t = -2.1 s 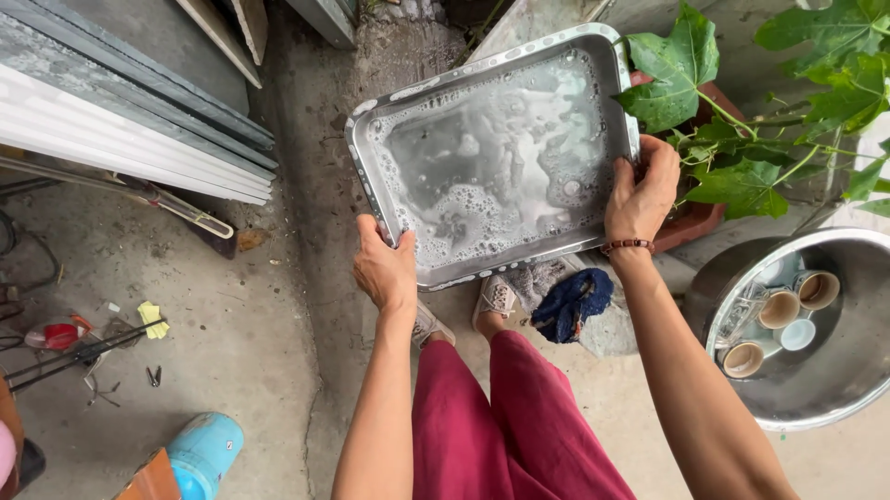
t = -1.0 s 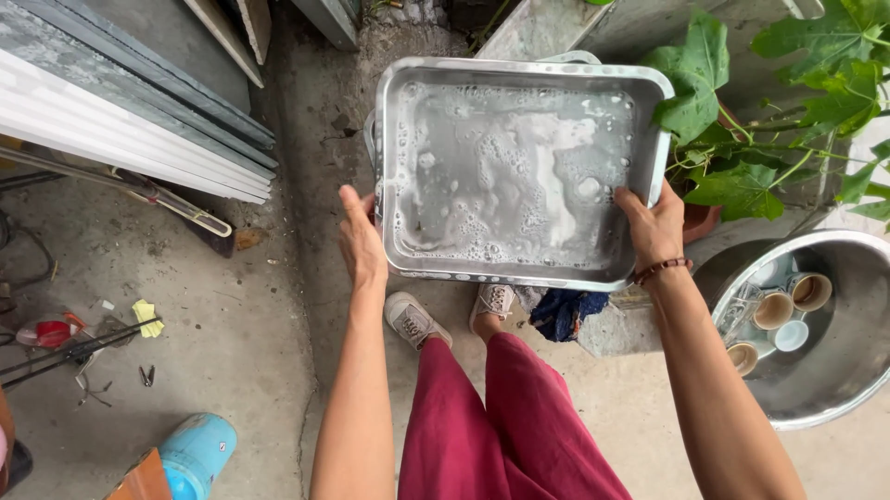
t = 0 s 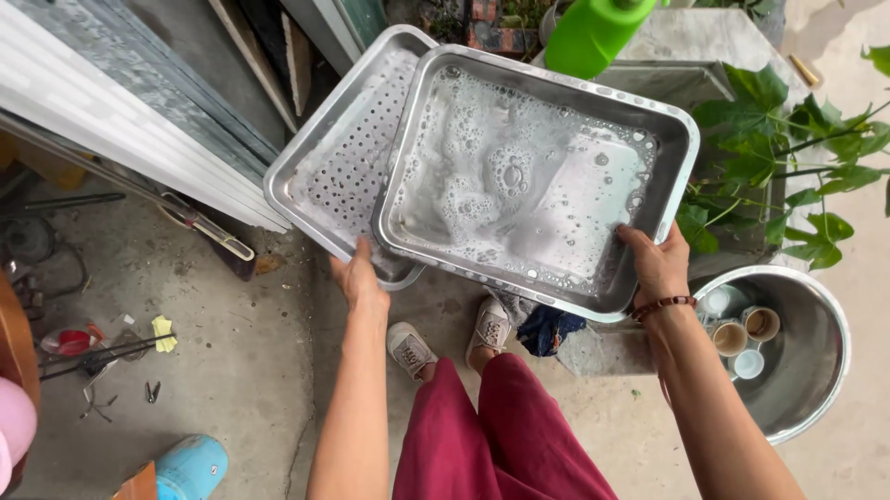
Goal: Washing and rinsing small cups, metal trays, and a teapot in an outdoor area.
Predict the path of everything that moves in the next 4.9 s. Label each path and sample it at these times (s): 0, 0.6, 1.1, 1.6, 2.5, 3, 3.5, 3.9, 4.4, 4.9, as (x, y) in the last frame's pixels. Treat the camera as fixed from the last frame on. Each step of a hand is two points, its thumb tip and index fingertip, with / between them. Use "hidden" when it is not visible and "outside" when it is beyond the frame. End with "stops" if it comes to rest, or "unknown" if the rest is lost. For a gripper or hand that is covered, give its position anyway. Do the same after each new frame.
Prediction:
solid steel tray: (535, 181) (600, 114) (682, 54) outside outside outside outside outside outside outside
perforated steel tray: (359, 164) (390, 96) (424, 13) outside outside outside (438, 19) (427, 37) (398, 4) outside
left hand: (362, 239)/(344, 230) (416, 171)/(400, 172) (449, 87)/(438, 88) (452, 47)/(449, 48) (422, 38)/(384, 19) (421, 7)/(425, 2) (428, 20)/outside (414, 45)/(432, 5) (360, 34)/outside (302, 50)/outside
right hand: (622, 229)/(633, 211) (681, 189)/(704, 163) (757, 121)/(800, 89) (695, 15)/outside (776, 26)/outside outside outside outside outside (593, 38)/outside

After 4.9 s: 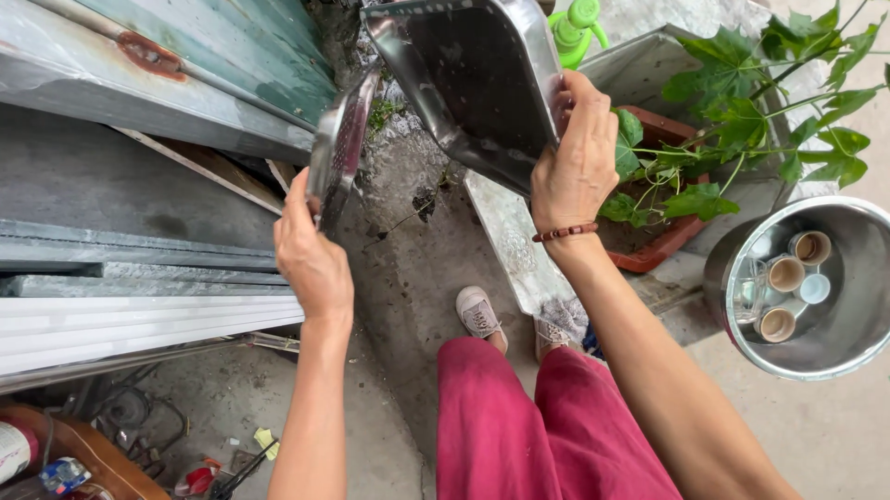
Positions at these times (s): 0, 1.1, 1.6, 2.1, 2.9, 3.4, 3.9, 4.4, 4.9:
solid steel tray: (469, 86) (502, 271) (512, 273) (517, 272) (502, 247) (493, 244) (493, 244) (493, 244) (511, 250)
perforated steel tray: (341, 146) (488, 240) (499, 254) (515, 268) (500, 243) (492, 241) (492, 241) (492, 241) (510, 247)
clear drinking glass: (748, 292) (748, 292) (748, 292) (748, 292) (748, 292) (711, 298) (715, 299) (770, 319) (677, 324)
left hand: (311, 232)/(303, 174) (411, 250)/(387, 203) (419, 292)/(390, 237) (445, 293)/(424, 247) (485, 308)/(479, 259) (703, 308)/(675, 278) (701, 309)/(676, 277) (662, 296)/(658, 291) (571, 327)/(585, 307)
right hand: (563, 131)/(565, 78) (600, 275)/(592, 274) (616, 274)/(618, 263) (624, 259)/(633, 250) (701, 311)/(707, 293) (685, 312)/(729, 288) (693, 320)/(731, 286) (739, 338)/(795, 298) (677, 345)/(694, 298)

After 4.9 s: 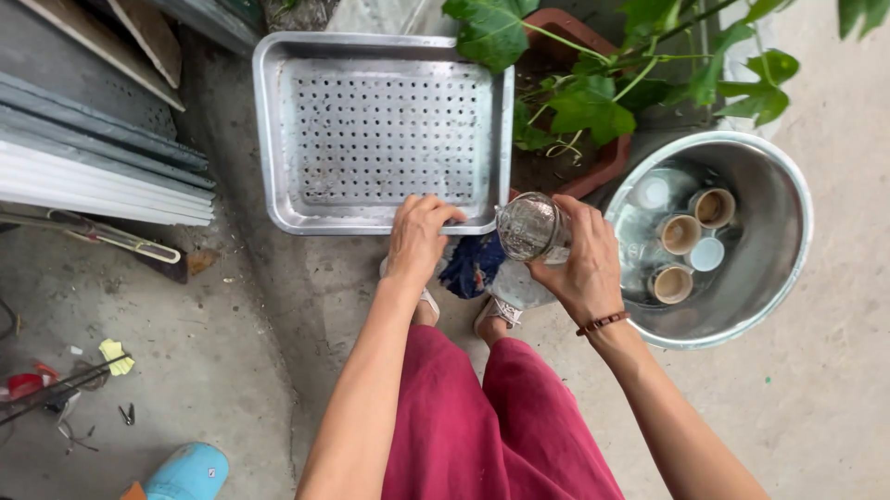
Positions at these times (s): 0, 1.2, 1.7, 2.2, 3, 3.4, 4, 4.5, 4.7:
perforated steel tray: (384, 133) (389, 121) (385, 131) (378, 134) (385, 124) (382, 114) (382, 114) (394, 116) (401, 121)
clear drinking glass: (534, 229) (357, 208) (308, 113) (495, 121) (474, 203) (619, 244) (624, 248) (631, 218) (633, 223)
left hand: (440, 235)/(455, 212) (296, 181)/(273, 139) (292, 150)/(259, 113) (291, 168)/(277, 113) (305, 206)/(275, 159) (306, 211)/(272, 149) (506, 173)/(489, 140) (515, 177)/(493, 147) (519, 186)/(503, 163)
right hand: (536, 258)/(557, 198) (390, 245)/(370, 174) (332, 153)/(341, 84) (480, 152)/(533, 104) (476, 247)/(498, 176) (584, 252)/(656, 236) (596, 270)/(652, 247) (597, 242)/(655, 215) (598, 246)/(655, 215)

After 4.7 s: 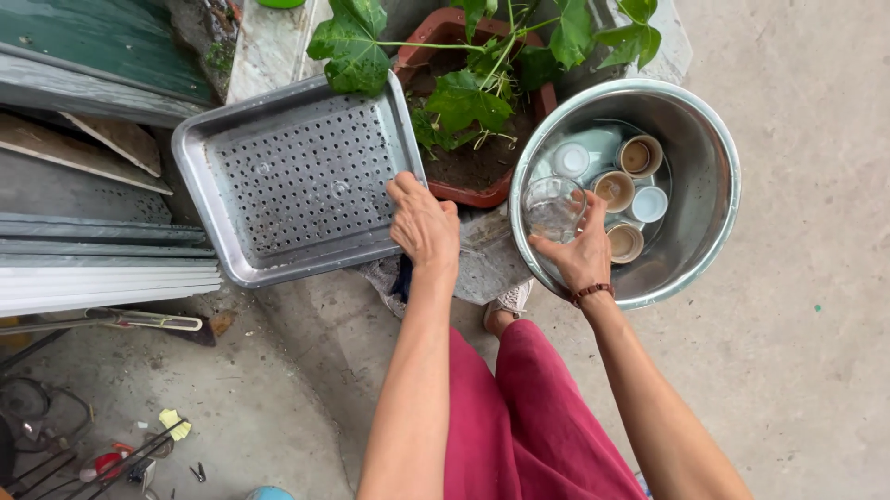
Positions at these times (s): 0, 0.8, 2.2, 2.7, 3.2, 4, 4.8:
perforated steel tray: (303, 178) (300, 180) (173, 224) (150, 205) (135, 173) (164, 259) (115, 240)
clear drinking glass: (555, 210) (552, 217) (59, 236) (109, 263) (183, 282) (136, 359) (187, 227)
left hand: (439, 202)/(414, 187) (429, 219)/(404, 204) (95, 301)/(112, 274) (74, 287)/(97, 254) (68, 253)/(85, 224) (271, 317)/(284, 307) (122, 338)/(62, 318)
right hand: (532, 239)/(582, 193) (530, 243)/(581, 191) (175, 257)/(105, 141) (224, 278)/(152, 170) (283, 294)/(220, 202) (280, 335)/(145, 269) (312, 240)/(248, 114)

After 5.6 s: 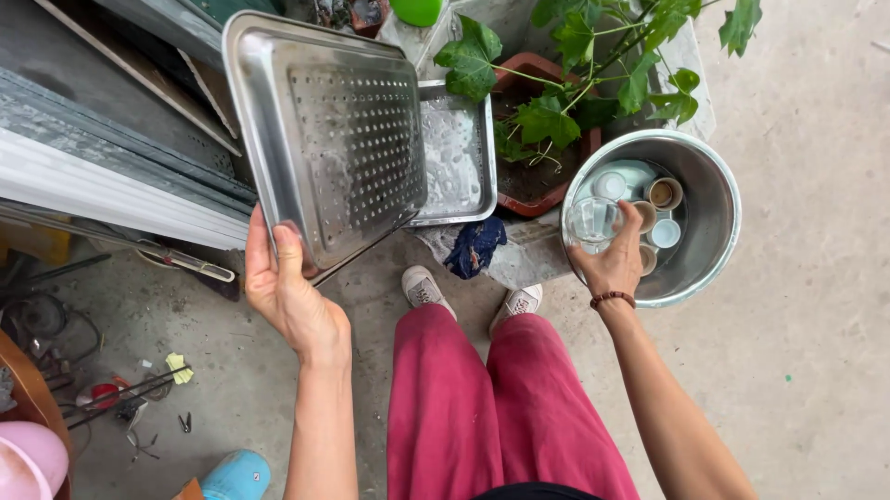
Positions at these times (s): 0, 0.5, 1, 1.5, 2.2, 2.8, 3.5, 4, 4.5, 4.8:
solid steel tray: (442, 153) (442, 153) (380, 150) (360, 143) (264, 89) (152, 20) outside (164, 53) (185, 92) (235, 114)
perforated steel tray: (334, 142) (319, 141) (219, 154) (165, 143) (121, 125) (122, 135) (160, 171) (219, 198) (217, 156) (283, 141)
clear drinking glass: (595, 225) (587, 224) (588, 208) stops
left hand: (285, 225)/(268, 199) (304, 255)/(277, 232) (230, 298)/(204, 292) (177, 277)/(148, 273) (122, 232)/(107, 224) (113, 226)/(100, 215) (134, 225)/(109, 210) (187, 219)/(198, 190) (271, 216)/(272, 206) (370, 212)/(352, 183)
right hand: (573, 245)/(623, 202) (578, 247)/(612, 204) (467, 166)/(481, 158) (473, 181)/(482, 185) (430, 170)/(440, 168) (331, 93)/(374, 96) (340, 112)/(375, 92) (376, 169)/(410, 151) (354, 171)/(388, 161) (390, 199)/(402, 180)

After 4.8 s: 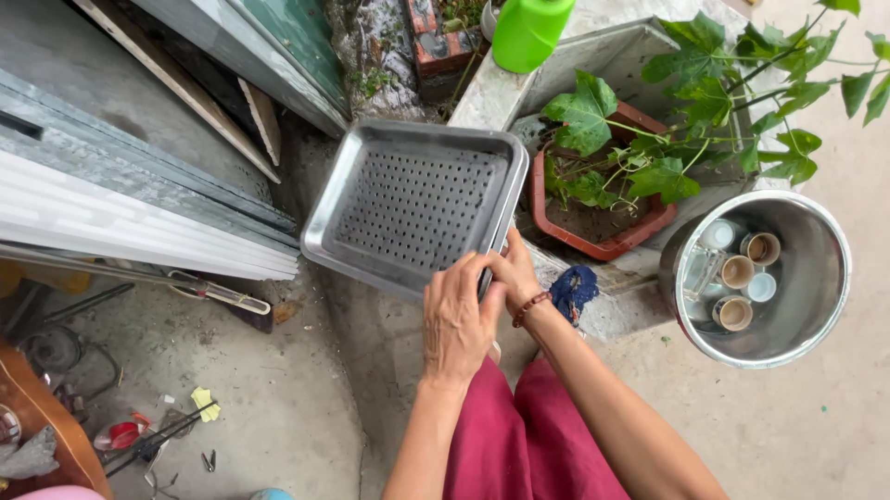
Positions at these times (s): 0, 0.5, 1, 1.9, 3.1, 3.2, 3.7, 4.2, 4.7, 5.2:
solid steel tray: (424, 211) (410, 231) (432, 218) (491, 215) (433, 216) (424, 209) (388, 139) (355, 89) (345, 102) (342, 121)
perforated steel tray: (413, 208) (408, 226) (431, 214) (465, 221) (446, 240) (436, 232) (391, 161) (355, 111) (345, 122) (340, 139)
clear drinking glass: (702, 271) (702, 271) (702, 271) (702, 271) (716, 260) (734, 253) (545, 167) (462, 73) (468, 43) (652, 187)
left hand: (504, 288)/(489, 258) (396, 287)/(368, 276) (420, 265)/(351, 268) (455, 285)/(445, 293) (394, 314)/(402, 307) (386, 301)/(396, 302) (394, 189)/(388, 189) (380, 136)/(366, 132) (372, 154)/(354, 146) (388, 180)/(356, 164)
right hand: (485, 252)/(492, 231) (511, 280)/(498, 240) (504, 265)/(508, 241) (664, 265)/(682, 262) (671, 280)/(719, 255) (681, 273)/(735, 241) (539, 217)/(555, 133) (476, 133)/(483, 38) (528, 79)/(494, 11) (615, 226)/(677, 179)

